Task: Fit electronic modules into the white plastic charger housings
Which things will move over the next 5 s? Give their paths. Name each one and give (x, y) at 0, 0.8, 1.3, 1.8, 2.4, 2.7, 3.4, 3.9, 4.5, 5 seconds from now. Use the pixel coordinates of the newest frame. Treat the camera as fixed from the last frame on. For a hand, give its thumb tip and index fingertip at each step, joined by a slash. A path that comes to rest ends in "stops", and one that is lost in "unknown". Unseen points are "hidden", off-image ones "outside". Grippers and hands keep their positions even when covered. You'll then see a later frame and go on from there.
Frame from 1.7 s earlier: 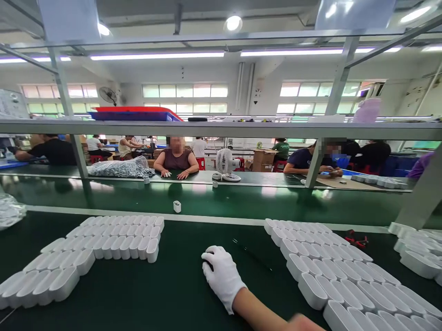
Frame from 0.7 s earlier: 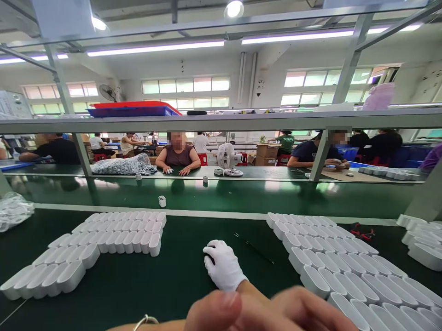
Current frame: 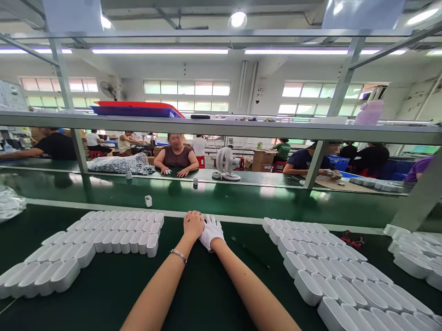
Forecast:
left hand: (204, 218)/(201, 216) (202, 222)/(198, 219) (201, 222)/(198, 218) (201, 221)/(196, 217) (197, 222)/(190, 214) (197, 223)/(191, 214) (198, 223)/(192, 214) (197, 222)/(191, 213) (199, 222)/(193, 213) (198, 222)/(190, 211)
right hand: (198, 231)/(200, 218) (203, 223)/(203, 217) (202, 223)/(202, 217) (202, 222)/(207, 219) (203, 222)/(209, 217) (203, 222)/(205, 217) (203, 222)/(205, 218) (203, 219)/(207, 209) (203, 218)/(209, 207) (203, 221)/(207, 212)

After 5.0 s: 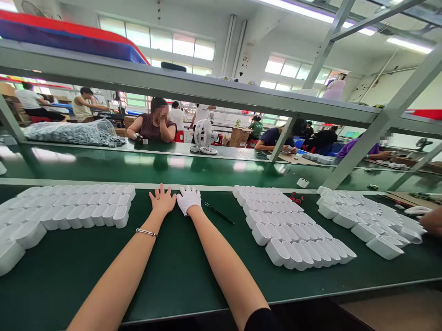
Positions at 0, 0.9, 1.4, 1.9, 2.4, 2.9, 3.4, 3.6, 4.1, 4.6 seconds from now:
right hand: (179, 191)/(184, 183) (176, 190)/(181, 178) (179, 190)/(188, 179) (181, 190)/(188, 179) (184, 187)/(193, 175) (184, 186)/(191, 173) (183, 187)/(190, 174) (180, 191)/(181, 186) (181, 191)/(183, 185) (182, 191)/(184, 184)

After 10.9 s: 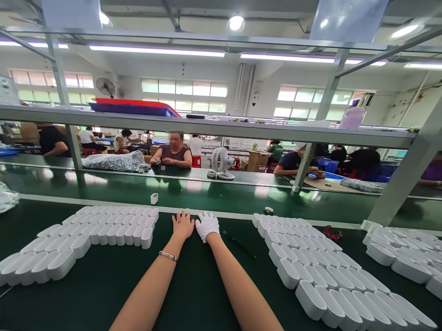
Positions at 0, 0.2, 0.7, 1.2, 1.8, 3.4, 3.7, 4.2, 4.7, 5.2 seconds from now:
white plastic charger housing: (155, 213) (155, 213) (158, 213) (171, 209) (188, 213) (188, 214) (192, 216) (200, 224) stops
small electronic module: (269, 211) (269, 211) (269, 211) (269, 211) (269, 211) (187, 233) (192, 230) (206, 221) stops
left hand: (194, 219)/(190, 213) (188, 216)/(183, 208) (170, 213)/(171, 211) (174, 213)/(174, 205) (191, 214)/(188, 208) (193, 220)/(189, 206) (194, 223)/(193, 211) (198, 231)/(203, 218) stops
right hand: (197, 219)/(198, 216) (197, 218)/(198, 215) (198, 219)/(198, 216) (197, 219)/(198, 217) (197, 219)/(198, 217) (198, 240)/(198, 232) (202, 245)/(201, 229) (211, 231)/(210, 221) (211, 230)/(209, 223) (211, 228)/(206, 220)

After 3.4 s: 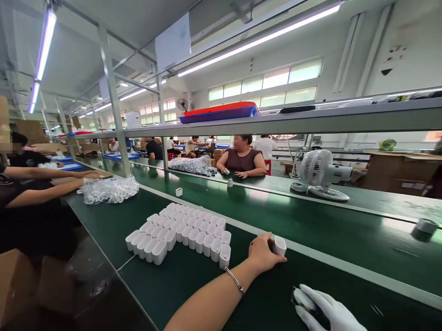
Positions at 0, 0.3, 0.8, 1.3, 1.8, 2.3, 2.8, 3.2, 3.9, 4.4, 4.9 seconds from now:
white plastic charger housing: (278, 246) (282, 250) (303, 271) (307, 278) (308, 277) (309, 278) (321, 289) (346, 298) (342, 304) (344, 315) (343, 305)
small electronic module: (300, 298) (325, 308) (374, 315) (363, 306) (372, 309) (371, 311) (371, 314) (397, 327) outside outside outside
left hand: (287, 259)/(276, 233) (287, 263)/(284, 243) (300, 282)/(308, 264) (299, 282)/(315, 268) (299, 279)/(316, 265) (306, 279)/(316, 265) (313, 290)/(328, 275) (346, 319)/(338, 277) (343, 305)/(335, 305) (349, 317)/(324, 309) (346, 306)/(342, 300)
right hand: (301, 298)/(298, 282) (315, 316)/(306, 281) (340, 305)/(337, 284) (339, 302)/(331, 284) (342, 300)/(326, 278) (343, 303)/(327, 284) (332, 300)/(340, 268) (343, 306)/(344, 290) (328, 301)/(341, 314) (327, 306)/(343, 326) (329, 290)/(344, 324)

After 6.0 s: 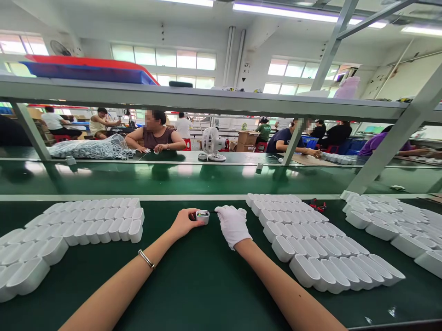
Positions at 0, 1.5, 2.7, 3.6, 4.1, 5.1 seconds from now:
left hand: (204, 221)/(204, 213) (203, 223)/(204, 214) (204, 222)/(205, 215) (204, 222)/(205, 214) (205, 220)/(209, 207) (199, 212)/(200, 207)
right hand: (221, 213)/(215, 213) (218, 211)/(214, 214) (220, 213)/(214, 214) (225, 212)/(219, 214) (205, 222)/(205, 212) (214, 214)/(212, 204)

